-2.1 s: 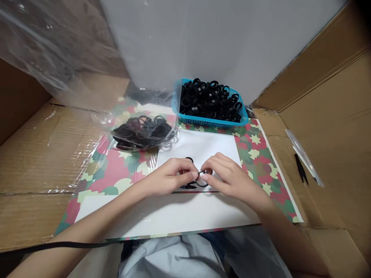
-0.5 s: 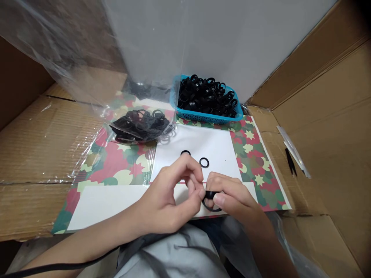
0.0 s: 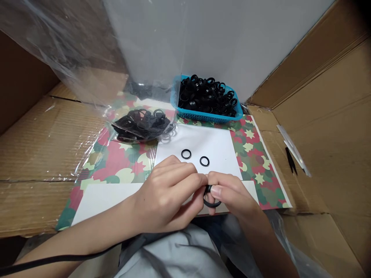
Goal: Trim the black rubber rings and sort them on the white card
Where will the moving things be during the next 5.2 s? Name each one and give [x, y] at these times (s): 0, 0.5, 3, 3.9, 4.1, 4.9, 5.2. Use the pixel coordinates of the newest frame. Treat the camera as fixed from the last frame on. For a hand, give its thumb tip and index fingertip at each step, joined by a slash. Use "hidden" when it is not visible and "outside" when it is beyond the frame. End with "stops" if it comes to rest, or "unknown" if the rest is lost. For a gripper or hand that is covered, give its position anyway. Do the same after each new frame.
black rubber ring: [212, 196] [207, 191] [195, 144] [195, 144] [195, 144] [204, 145] [216, 143]
black rubber ring: [205, 161] [205, 161] [203, 161] [197, 164] [180, 152] stops
left hand: [198, 187]/[207, 191] [199, 181]/[199, 191] [99, 171]/[103, 168] [194, 161]/[190, 165] [179, 151]/[174, 156] stops
right hand: [208, 192]/[211, 203] [202, 187]/[206, 196] [204, 164]/[203, 159] [209, 159]/[205, 164] [207, 153]/[205, 154] [208, 148]/[210, 149] [214, 146]/[216, 151]

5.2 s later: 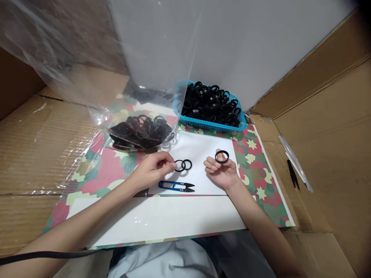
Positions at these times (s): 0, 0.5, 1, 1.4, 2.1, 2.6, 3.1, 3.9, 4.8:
black rubber ring: [222, 157] [227, 164] [211, 165] [202, 173] [183, 165] [183, 161] hidden hidden hidden
black rubber ring: [179, 165] [180, 166] [187, 163] [187, 164] [182, 163] [184, 160] hidden hidden hidden
left hand: [179, 165]/[174, 169] [179, 164]/[174, 169] [185, 162]/[181, 166] [185, 159]/[178, 165] [177, 157]/[176, 161] [172, 160]/[172, 161] [167, 170]/[168, 168] [174, 169]/[178, 160] [176, 167]/[178, 162]
right hand: [219, 160]/[220, 163] [228, 167]/[225, 170] [215, 170]/[214, 170] [204, 171]/[202, 167] [183, 168]/[180, 163] [183, 162]/[179, 158] unknown

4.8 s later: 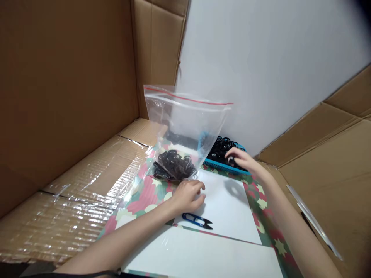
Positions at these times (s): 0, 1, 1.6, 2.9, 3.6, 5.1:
black rubber ring: [231, 161] [213, 200] [209, 197] [211, 193] stops
black rubber ring: [231, 161] [217, 199] [221, 193] [227, 190] [229, 193] [230, 199]
black rubber ring: [231, 161] [218, 201] [226, 199] [225, 198] [228, 196] [228, 196]
left hand: [203, 195]/[204, 191] [215, 207]/[214, 196] [209, 204]/[209, 193] [214, 199]/[212, 193] [213, 204]/[212, 208] [219, 212]/[216, 218]
right hand: [231, 160]/[225, 158] [221, 198]/[221, 200] [228, 195]/[228, 197] [220, 204]/[220, 198] [218, 208]/[219, 210] [220, 218]/[222, 221]

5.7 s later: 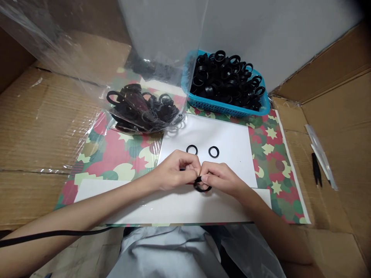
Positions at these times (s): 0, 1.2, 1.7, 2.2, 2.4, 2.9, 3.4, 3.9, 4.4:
blue thread snips: [185, 175] [185, 175] [185, 175] [185, 175] [185, 175] [185, 175] [186, 175] [189, 170] [187, 160]
black rubber ring: [202, 184] [219, 152] [216, 132] [233, 137] stops
black rubber ring: [214, 151] [214, 151] [214, 151] [211, 152] [203, 163] [203, 163] [224, 155] [239, 153] [214, 163]
left hand: [198, 176]/[196, 179] [169, 157]/[162, 171] unknown
right hand: [202, 179]/[204, 184] [219, 149]/[218, 156] [223, 132]/[223, 129] [209, 157]/[213, 155] [202, 166]/[205, 159] [202, 172]/[200, 153] [221, 161]/[217, 147] [237, 160]/[230, 145] [211, 173]/[213, 154]

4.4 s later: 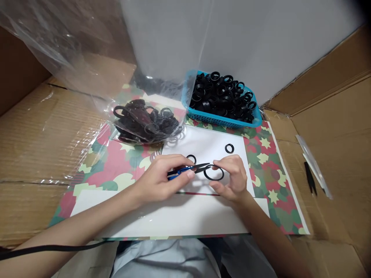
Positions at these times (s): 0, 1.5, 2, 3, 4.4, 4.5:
blue thread snips: [188, 170] [190, 171] [193, 173] [191, 171] [183, 163] [184, 160]
black rubber ring: [213, 172] [219, 186] [215, 171] [227, 160] [211, 169] [207, 173]
left hand: [194, 171]/[196, 172] [195, 178]/[195, 170] [194, 178]/[194, 169] [194, 176]/[194, 169] [192, 157]/[194, 171] [198, 168]/[192, 175]
right hand: [211, 182]/[212, 164] [212, 194]/[218, 180] [213, 175]/[218, 166] [222, 165]/[227, 159] [210, 175]/[211, 166] [205, 181]/[207, 170]

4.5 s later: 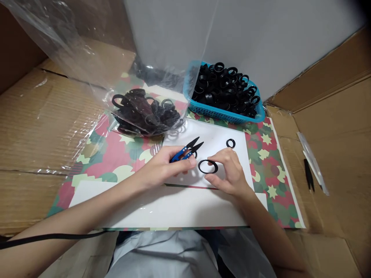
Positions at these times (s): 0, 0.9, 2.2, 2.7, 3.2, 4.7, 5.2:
blue thread snips: [185, 152] [187, 157] [196, 169] [198, 169] [198, 169] [196, 171] [192, 162]
black rubber ring: [208, 166] [204, 173] [211, 172] [212, 174] [211, 175] [210, 177] [212, 175]
left hand: [199, 161]/[193, 167] [191, 150]/[195, 170] [197, 175]/[197, 166] [198, 177]/[197, 167] [197, 177]/[197, 168] [197, 176]/[196, 172] [193, 168]/[193, 161]
right hand: [206, 174]/[207, 163] [208, 166]/[207, 176] [214, 169]/[212, 172] [216, 169]/[213, 174] [215, 172]/[213, 178] [212, 174]/[215, 182] [216, 171]/[218, 178]

